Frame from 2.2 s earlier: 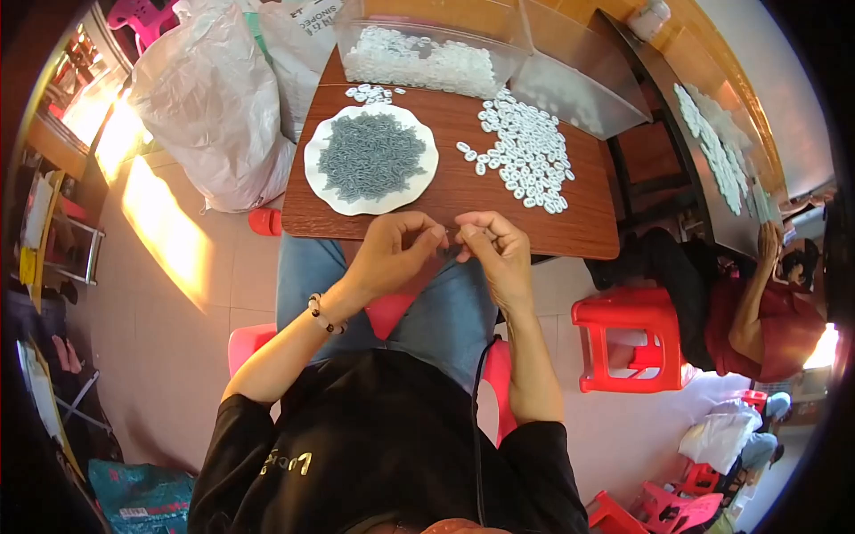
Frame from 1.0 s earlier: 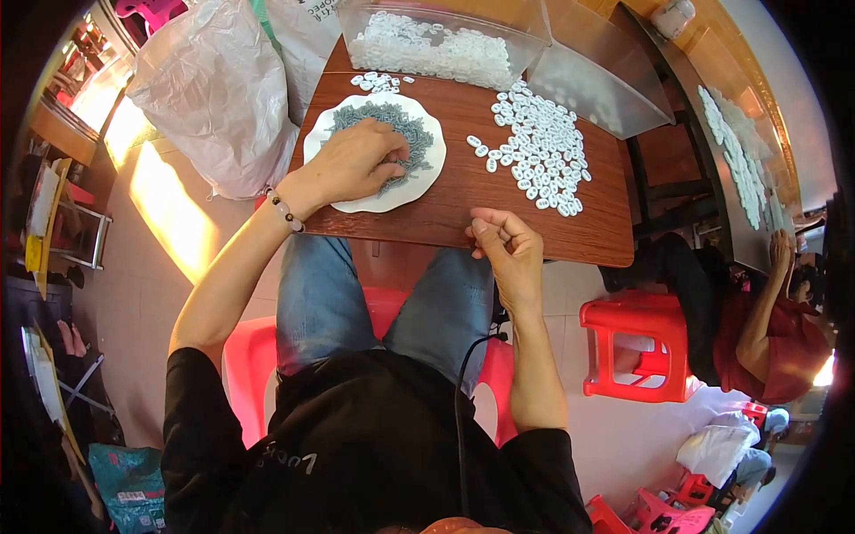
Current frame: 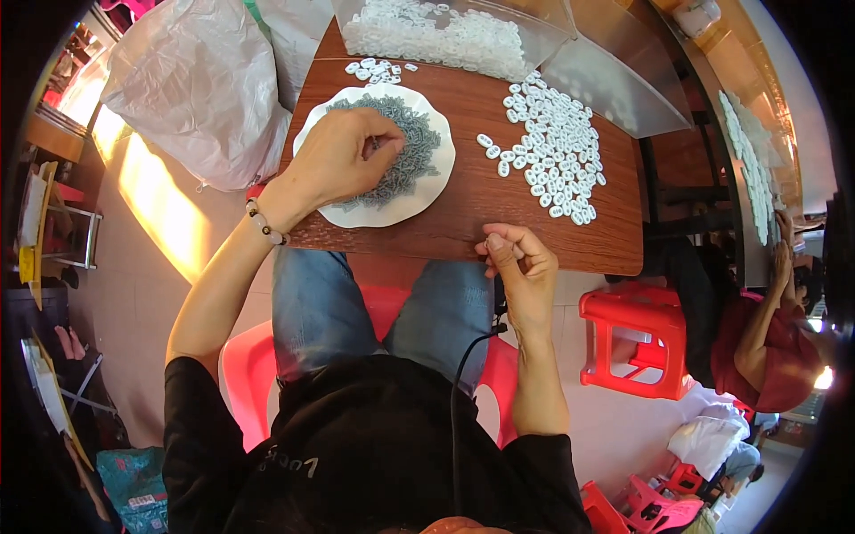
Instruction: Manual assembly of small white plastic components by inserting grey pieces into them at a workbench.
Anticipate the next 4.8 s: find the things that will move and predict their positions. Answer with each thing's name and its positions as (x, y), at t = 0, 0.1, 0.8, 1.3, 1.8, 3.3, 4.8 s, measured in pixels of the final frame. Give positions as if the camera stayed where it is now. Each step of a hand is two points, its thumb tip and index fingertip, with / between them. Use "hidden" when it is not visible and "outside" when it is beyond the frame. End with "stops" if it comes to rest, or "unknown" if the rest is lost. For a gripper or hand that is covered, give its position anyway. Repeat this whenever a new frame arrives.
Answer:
small white oval plastic piece: (482, 243) (480, 244) (464, 253) (469, 259) (481, 254) (470, 267) (465, 261)
left hand: (395, 147)/(397, 140) (391, 143)/(391, 136) (456, 258)/(453, 265) (456, 247)/(457, 256) (460, 251)/(461, 258) (460, 268)/(451, 274) (454, 264)/(449, 266)
right hand: (493, 236)/(486, 231) (495, 236)/(486, 231) (469, 263)/(473, 252) (469, 263)/(467, 252) (483, 258)/(481, 255) (477, 272)/(480, 279) (468, 266)/(470, 274)

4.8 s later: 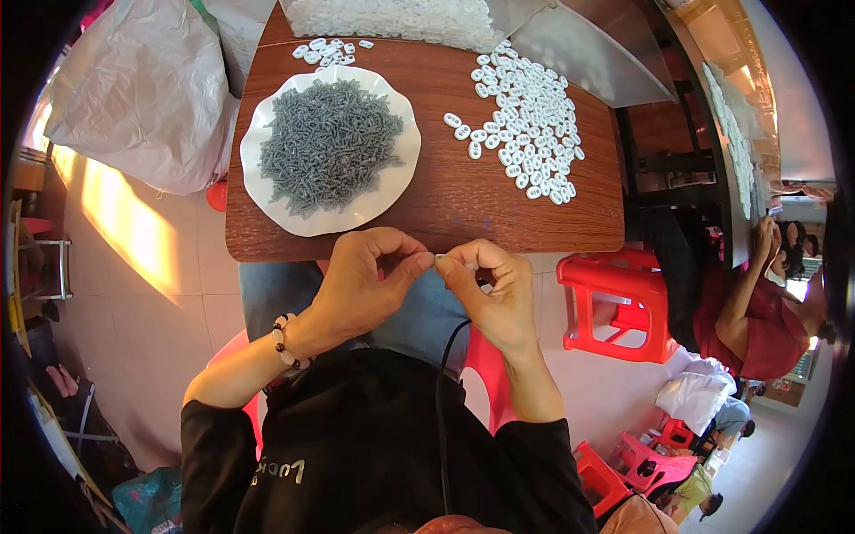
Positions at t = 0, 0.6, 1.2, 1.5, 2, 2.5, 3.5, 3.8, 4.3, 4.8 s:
left hand: (427, 262)/(422, 263) (428, 252)/(426, 258) (426, 257)/(423, 258) (422, 245)/(424, 261) (422, 253)/(423, 266) (422, 256)/(421, 265) (417, 260)/(415, 263) (415, 259)/(413, 261) (413, 248)/(414, 250) (415, 243)/(415, 249)
right hand: (443, 263)/(446, 272) (448, 252)/(447, 263) (443, 255)/(444, 264) (458, 245)/(454, 254) (452, 261)/(449, 267) (450, 262)/(450, 270) (441, 262)/(444, 273) (438, 261)/(441, 270) (443, 252)/(442, 263) (452, 247)/(449, 258)

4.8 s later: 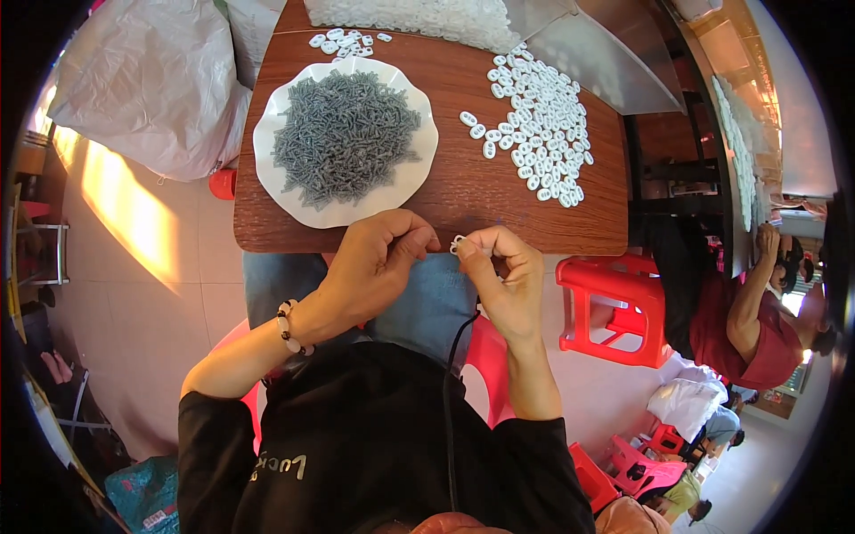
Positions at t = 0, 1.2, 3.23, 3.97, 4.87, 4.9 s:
small white oval plastic piece: (457, 244) (519, 167) hidden hidden hidden hidden
left hand: (428, 239)/(428, 245) (430, 240)/(427, 247) (426, 230)/(427, 249) (385, 189)/(392, 196) outside outside
right hand: (465, 245)/(461, 255) (524, 176)/(513, 161) (440, 246)/(443, 235) (435, 144)/(431, 152) (453, 99)/(443, 108) (455, 99)/(446, 108)

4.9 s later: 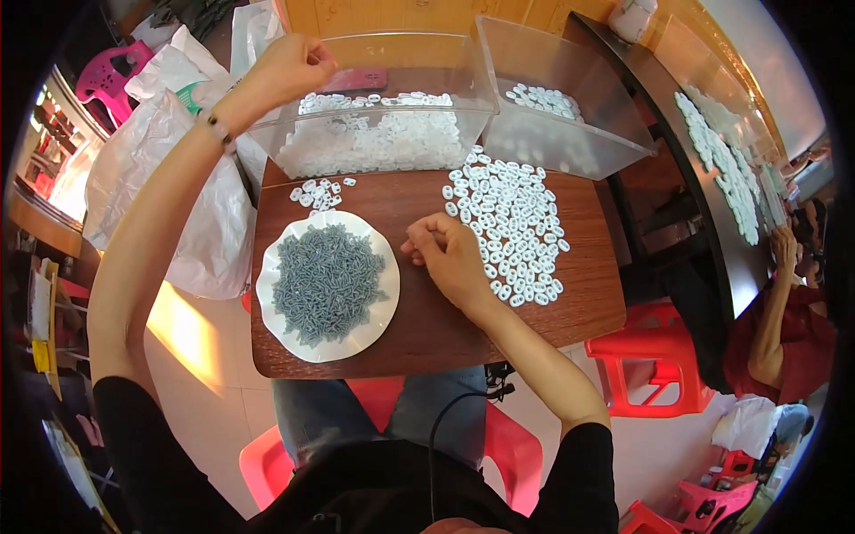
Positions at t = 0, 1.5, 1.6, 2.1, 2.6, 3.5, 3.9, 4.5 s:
clear plastic bin of white pieces: (374, 109) (369, 94) (367, 94) (363, 95) (342, 96) (341, 98) (333, 96) (333, 95)
left hand: (332, 71)/(324, 68) (270, 117)/(267, 97) (271, 119)/(267, 98) (277, 121)/(278, 111) (273, 127)/(275, 111) (276, 132)/(271, 105) (275, 132)/(269, 102) (276, 130)/(272, 98)
right hand: (415, 228)/(411, 237) (441, 281)/(445, 265) (442, 271)/(447, 258) (429, 99)/(441, 85) (361, 89)/(382, 84) (439, 62)/(450, 54) (394, 88)/(437, 93) (358, 124)/(380, 104)

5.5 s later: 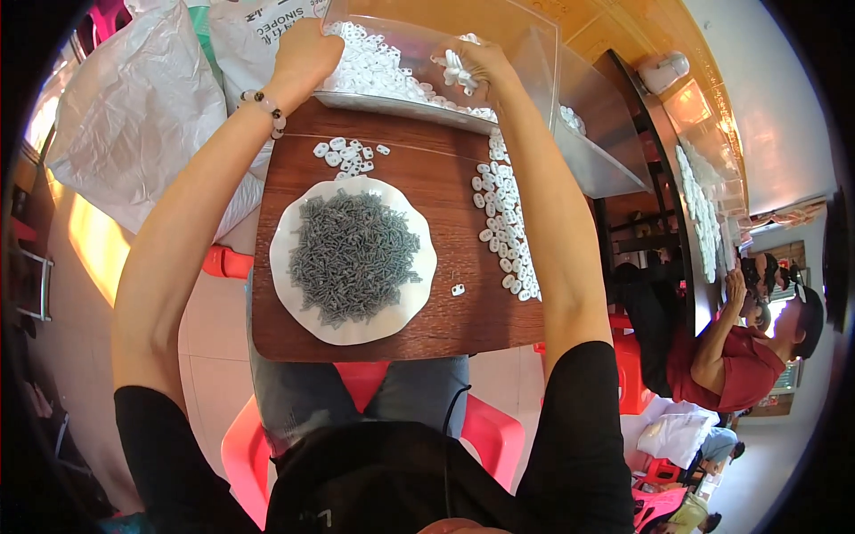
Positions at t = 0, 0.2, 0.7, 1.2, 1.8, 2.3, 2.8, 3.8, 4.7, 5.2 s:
clear plastic bin of white pieces: (434, 59) (442, 61) (439, 55) (418, 65) (421, 73) stops
handful of white plastic pieces: (457, 71) (465, 64) (484, 68) (552, 75) (484, 191) (457, 207) (449, 215) (460, 221) stops
left hand: (328, 42)/(328, 41) (333, 47)/(331, 46) (329, 46)/(327, 31) (345, 26)/(326, 33) (336, 29)/(332, 34) (334, 27)/(332, 35) (343, 12)/(329, 27) (207, 222)/(222, 220) (228, 282)/(242, 275) (230, 285)/(244, 278)
right hand: (435, 52)/(443, 53) (444, 41)/(449, 46) (467, 43)/(467, 51) (536, 44)/(528, 47) (463, 181)/(463, 179) (447, 207)/(456, 194) (437, 211)/(453, 172) (516, 154)/(516, 159) (501, 151)/(497, 143) (492, 148)/(494, 143)

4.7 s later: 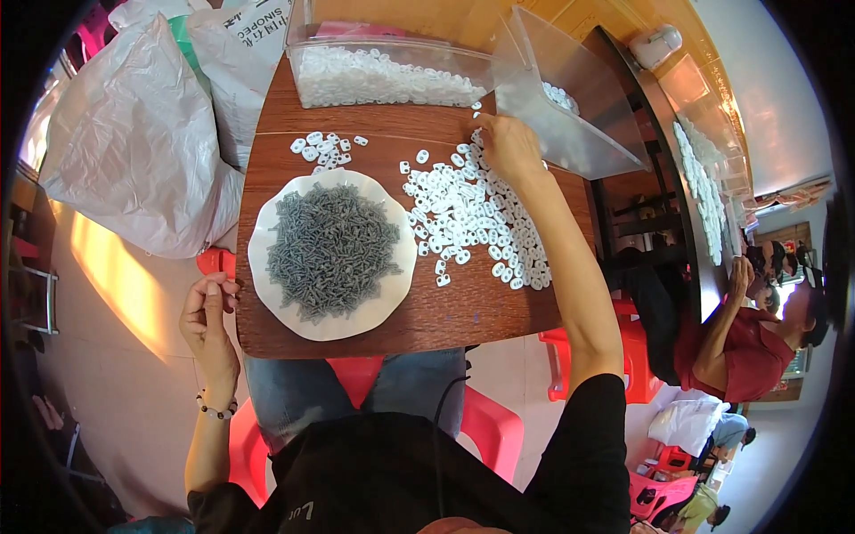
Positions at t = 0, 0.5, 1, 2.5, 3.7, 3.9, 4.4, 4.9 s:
small white oval plastic piece: hidden hidden hidden (413, 373) (394, 362) stops
left hand: (212, 284)/(226, 277) (214, 287)/(228, 280) (292, 341)/(305, 331) (407, 379)/(412, 370) (386, 362)/(393, 360) stops
right hand: (484, 135)/(479, 128) (476, 133)/(478, 128) (465, 176)/(465, 174) (421, 379)/(425, 378) (410, 363)/(407, 352) (443, 281)/(441, 267) (477, 243)/(467, 225) (456, 242)/(454, 215)

